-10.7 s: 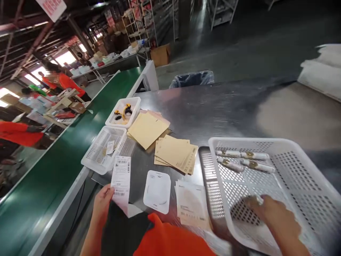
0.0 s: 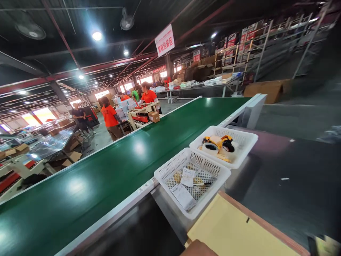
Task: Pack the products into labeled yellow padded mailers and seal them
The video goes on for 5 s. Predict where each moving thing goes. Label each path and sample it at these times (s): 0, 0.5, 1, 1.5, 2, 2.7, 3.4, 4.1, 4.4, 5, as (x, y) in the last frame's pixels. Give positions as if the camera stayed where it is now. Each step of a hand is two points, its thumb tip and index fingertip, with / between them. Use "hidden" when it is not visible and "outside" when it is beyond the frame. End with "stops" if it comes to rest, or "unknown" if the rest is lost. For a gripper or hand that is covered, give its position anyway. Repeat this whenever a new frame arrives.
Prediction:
strip of white shipping labels: hidden hidden outside outside outside (155, 233) outside outside outside (175, 237)
white shipping label: hidden hidden hidden hidden hidden hidden (229, 247) outside (264, 247) outside
white printed paper slip: hidden hidden hidden hidden outside (195, 179) stops

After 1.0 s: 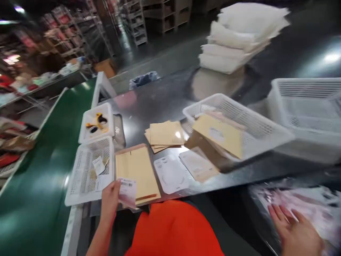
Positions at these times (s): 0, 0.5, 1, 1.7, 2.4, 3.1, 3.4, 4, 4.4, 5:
strip of white shipping labels: (127, 193) (130, 197) (131, 207) outside (112, 210) (117, 232) (114, 226) (111, 218) (126, 213) (122, 215)
yellow padded mailer: (136, 173) (136, 173) (136, 173) (136, 173) (136, 173) (136, 173) (136, 173) (136, 173) (132, 175) (213, 128)
white shipping label: hidden hidden hidden hidden (114, 190) (123, 218) (131, 162) (137, 185) (136, 179) (215, 133)
white printed paper slip: hidden hidden (148, 163) (88, 171) stops
left hand: (119, 182)/(121, 187) (119, 195)/(124, 206) (121, 215)/(124, 222) (68, 253)/outside (111, 223)/(122, 215) (116, 230)/(124, 237) unknown

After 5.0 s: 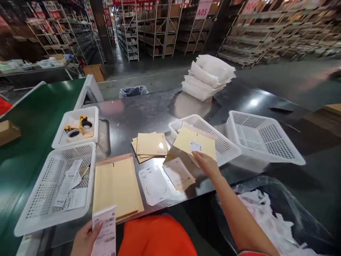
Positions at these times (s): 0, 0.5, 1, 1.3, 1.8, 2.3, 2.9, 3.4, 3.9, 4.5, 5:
strip of white shipping labels: (104, 233) (111, 206) (107, 244) (87, 255) outside outside (109, 248) (105, 251) (109, 243) (115, 230) (107, 224)
yellow padded mailer: (196, 142) (191, 149) (191, 149) (191, 149) (191, 149) (191, 149) (191, 149) (191, 149) (191, 149) hidden hidden
yellow padded mailer: (116, 186) (116, 186) (116, 186) (116, 186) (116, 186) (116, 186) (116, 186) (117, 187) (195, 131) (195, 146) (195, 146)
white shipping label: hidden hidden hidden (92, 229) (103, 242) (113, 178) (118, 197) (118, 192) (196, 135) (193, 147) (193, 147)
white shipping label: hidden hidden hidden hidden hidden hidden hidden hidden hidden (115, 230) (107, 223)
left hand: (103, 219)/(103, 222) (105, 217)/(115, 215) (110, 233)/(119, 234) (91, 249)/(102, 247) (99, 246)/(107, 249) outside (107, 234)/(109, 228) (92, 248)/(98, 248) unknown
right hand: (195, 156)/(192, 152) (112, 199)/(121, 204) (104, 238)/(101, 245) (111, 201)/(109, 204) (98, 227)/(108, 237) (112, 192)/(110, 189) (110, 198)/(111, 182) (118, 215)/(112, 206) (209, 152)/(202, 145) (115, 216)/(113, 208) (110, 199)/(111, 201)

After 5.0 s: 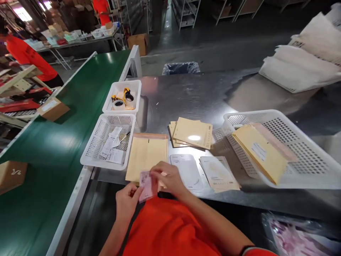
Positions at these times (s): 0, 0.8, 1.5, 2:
strip of white shipping labels: (148, 186) (148, 183) (135, 209) (142, 193)
white shipping label: (148, 185) (149, 180) (157, 152) (146, 165)
left hand: (141, 187)/(137, 196) (141, 177)/(144, 172) (124, 211)/(124, 220) (141, 192)/(139, 194)
right hand: (155, 168)/(155, 170) (150, 164)/(150, 165) (163, 143)/(163, 142) (146, 163)/(148, 155)

